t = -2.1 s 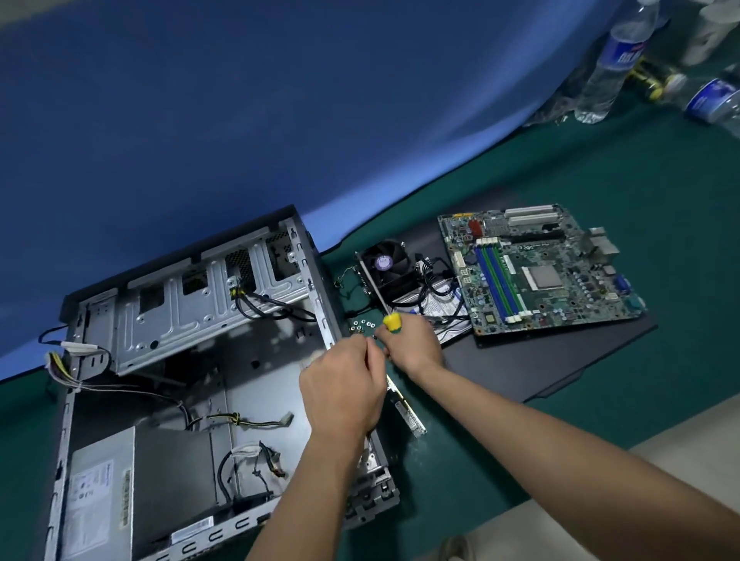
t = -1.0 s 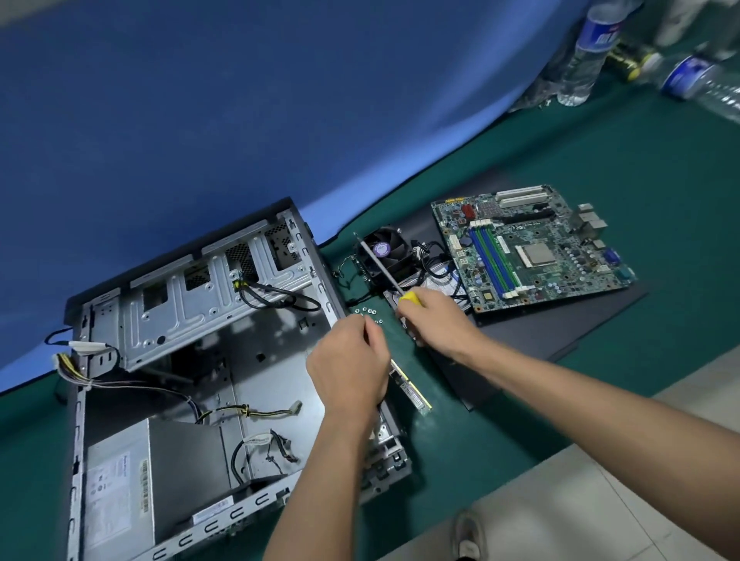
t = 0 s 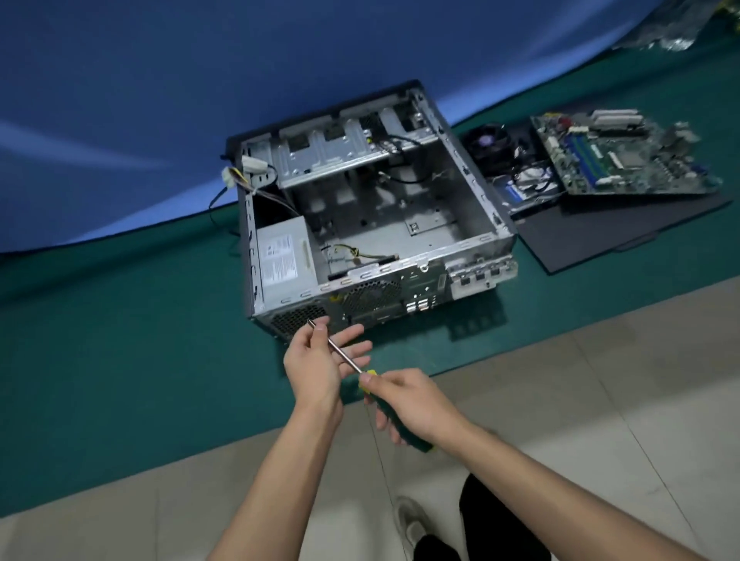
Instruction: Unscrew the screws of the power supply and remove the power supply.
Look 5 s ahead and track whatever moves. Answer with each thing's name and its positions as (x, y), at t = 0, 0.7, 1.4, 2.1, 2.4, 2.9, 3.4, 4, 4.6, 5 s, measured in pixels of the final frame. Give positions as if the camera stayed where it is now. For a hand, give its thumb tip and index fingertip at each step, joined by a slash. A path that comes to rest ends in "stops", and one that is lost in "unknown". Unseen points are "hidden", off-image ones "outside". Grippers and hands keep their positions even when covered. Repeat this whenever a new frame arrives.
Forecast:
green and yellow screwdriver: (369, 379) (368, 398) (363, 397) (363, 397) (351, 402) (351, 402) (348, 400) (357, 401) (357, 402) (364, 401)
left hand: (320, 323)/(332, 320) (352, 353)/(356, 351) (348, 353)/(352, 352) (353, 366)/(359, 374) (351, 373)/(353, 377) (351, 375)/(357, 380) (350, 367)/(359, 380) (353, 365)/(356, 375) (352, 374)/(357, 375) (357, 366)/(357, 372)
right hand: (359, 373)/(368, 404) (369, 382)/(364, 420) (366, 380)/(358, 417) (362, 396)/(352, 415) (335, 406)/(348, 419) (347, 401)/(336, 415) (342, 405)/(341, 418) (350, 396)/(344, 419) (351, 405)/(350, 420) (349, 405)/(367, 410)

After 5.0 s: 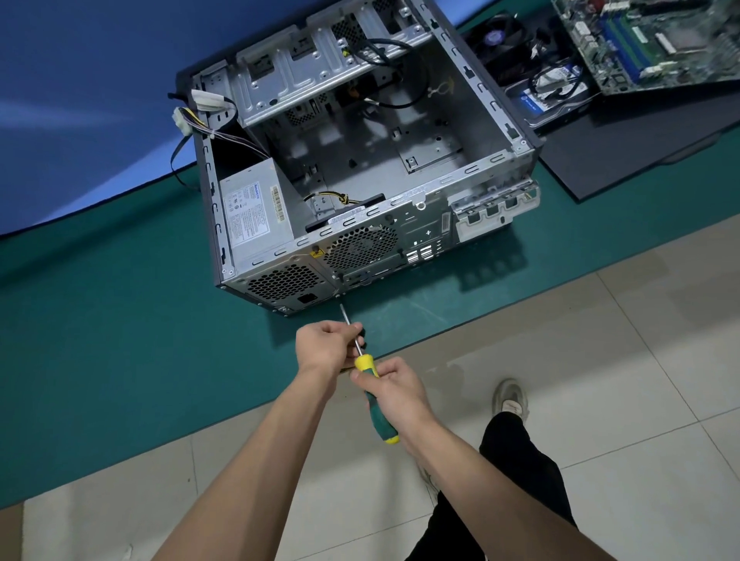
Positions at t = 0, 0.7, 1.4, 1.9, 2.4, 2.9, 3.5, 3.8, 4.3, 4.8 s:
green and yellow screwdriver: (367, 365) (389, 354) (455, 242) (602, 32) (602, 59) (490, 100) (500, 89) (559, 59) (456, 206) (322, 380)
small silver screw: (339, 298) hidden hidden (534, 39) hidden hidden hidden hidden hidden hidden
left hand: (357, 328)/(356, 335) (345, 297)/(344, 303) (388, 242)/(390, 243) (528, 57)/(525, 66) (480, 34)/(480, 53) (464, 52)/(471, 66) (465, 53)/(472, 64) (468, 35)/(480, 57) (385, 149)/(409, 141) (281, 319)/(285, 307)
right hand: (350, 371)/(370, 375) (383, 355)/(401, 350) (411, 246)/(430, 258) (528, 55)/(536, 64) (555, 74)/(560, 78) (482, 107)/(486, 116) (485, 98)/(484, 105) (543, 62)/(534, 77) (446, 196)/(450, 241) (315, 371)/(319, 409)

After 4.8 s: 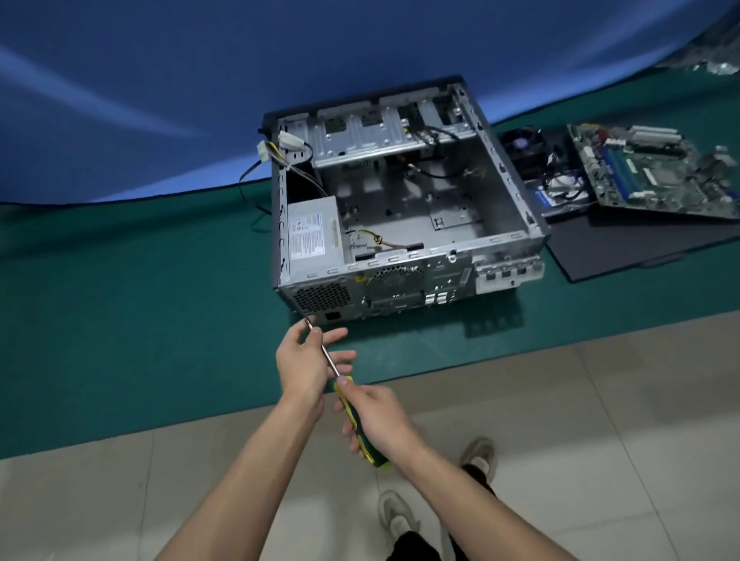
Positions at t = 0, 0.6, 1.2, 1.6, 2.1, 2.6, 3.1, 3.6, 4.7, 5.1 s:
green and yellow screwdriver: (343, 385) (332, 388) (322, 389) (319, 387) (312, 388) (315, 389) (316, 387) (318, 385) (326, 385) (319, 388)
left hand: (316, 327)/(319, 318) (316, 341)/(307, 332) (316, 336)/(316, 329) (315, 335)/(315, 330) (319, 346)/(318, 350) (315, 346)/(326, 356) (316, 346)/(320, 352) stops
right hand: (339, 376)/(337, 410) (325, 379)/(321, 412) (325, 375)/(307, 404) (320, 375)/(306, 403) (304, 381)/(293, 408) (299, 390)/(316, 403) (301, 381)/(288, 398) (303, 388)/(298, 391) (309, 383)/(315, 392) (304, 390)/(313, 401)

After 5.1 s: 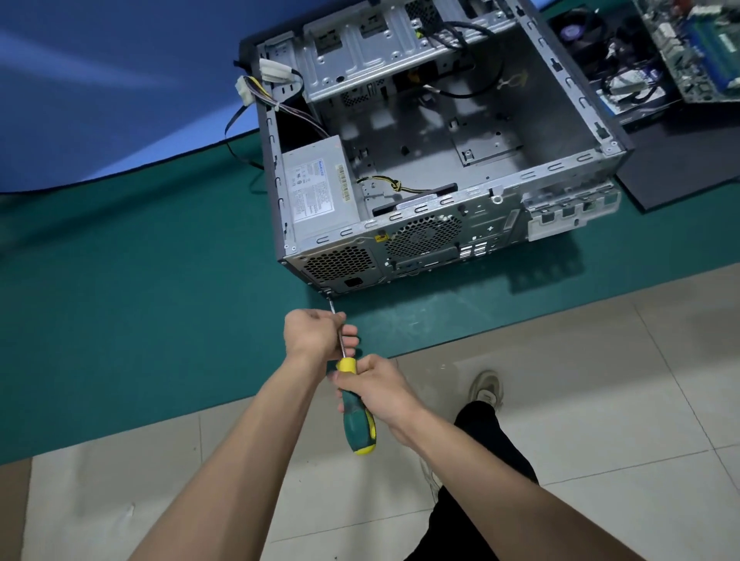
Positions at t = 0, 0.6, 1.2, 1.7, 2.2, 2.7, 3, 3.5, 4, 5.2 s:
green and yellow screwdriver: (347, 368) (348, 369) (357, 363) (365, 361) (422, 327) (573, 132) outside (697, 11) (563, 91) (576, 165)
small silver screw: (330, 296) (330, 296) (330, 296) (353, 276) (389, 245) (452, 190) (597, 52) hidden hidden hidden
left hand: (341, 318)/(345, 322) (337, 315)/(345, 322) (348, 316)/(353, 327) (337, 294)/(340, 297) (334, 296)/(346, 298) (451, 204)/(453, 197) (613, 47)/(614, 38) (559, 19)/(570, 40) (545, 37)/(541, 62) (564, 48)/(557, 73)
right hand: (330, 371)/(342, 384) (341, 356)/(330, 382) (338, 363)/(354, 375) (344, 364)/(370, 373) (412, 336)/(430, 344) (464, 173)/(483, 186) (613, 29)/(638, 44) (636, 49)/(641, 62) (550, 101)/(550, 112) (568, 167)/(585, 171)

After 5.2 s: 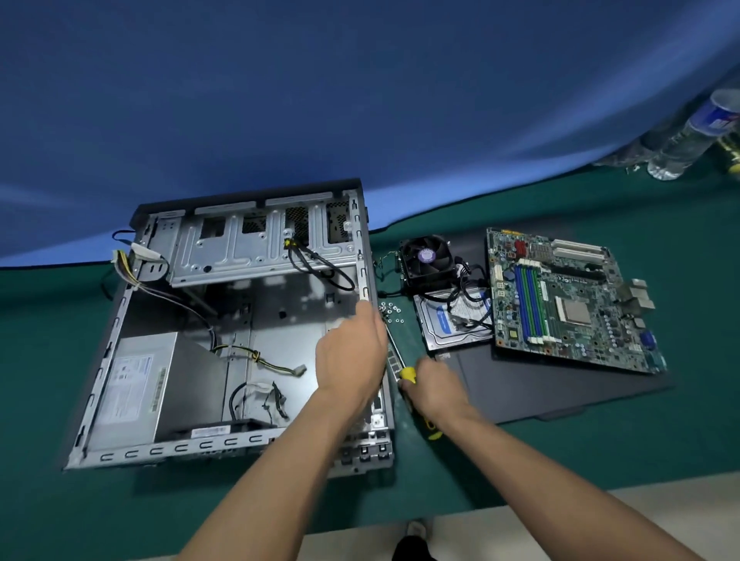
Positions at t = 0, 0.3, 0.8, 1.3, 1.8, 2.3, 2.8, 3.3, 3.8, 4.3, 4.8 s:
green and yellow screwdriver: (408, 375) (408, 397) (406, 446) stops
gray metal power supply: (150, 389) (150, 389) (150, 389) (139, 364) (132, 356) (138, 353) (156, 331) (218, 353) (169, 354) (149, 348) (135, 335)
left hand: (373, 307)/(367, 324) (308, 346)/(313, 354) (144, 455)/(185, 387) (142, 430)/(169, 379) (131, 420)/(156, 361) (101, 400)/(130, 367) (99, 381)/(101, 340) (130, 388)/(133, 356) (119, 391)/(124, 358) (126, 384)/(97, 329) (136, 313)/(145, 324)
right hand: (400, 376)/(417, 380) (380, 346)/(376, 348) (186, 411)/(202, 400) (176, 420)/(208, 425) (177, 418)/(208, 429) (177, 384)/(223, 399) (150, 327)/(198, 336) (205, 325)/(261, 326) (119, 372)/(160, 291) (133, 377)/(90, 272) (159, 412)/(87, 296)

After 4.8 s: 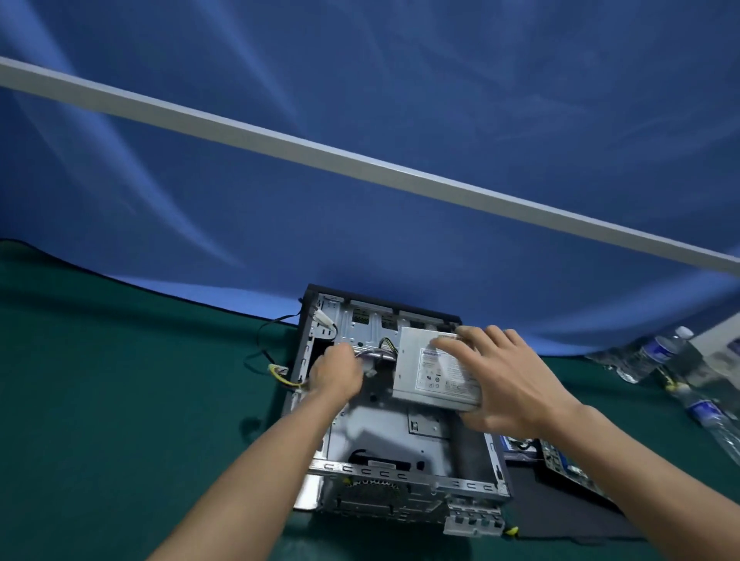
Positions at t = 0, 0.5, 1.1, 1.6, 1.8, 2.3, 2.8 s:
gray metal power supply: (437, 370) (479, 393) (615, 399) (619, 429) (617, 432) (613, 429) (626, 425)
left hand: (350, 359)/(347, 369) (461, 351)/(458, 375) (628, 381)/(595, 365) (589, 390)/(593, 403) (574, 392)/(581, 407) (593, 403)/(582, 405) (564, 403)/(560, 416)
right hand: (462, 417)/(430, 342) (503, 442)/(476, 372) (620, 378)/(605, 392) (629, 408)/(621, 432) (628, 412)/(629, 433) (616, 413)/(621, 422) (605, 421)/(599, 410)

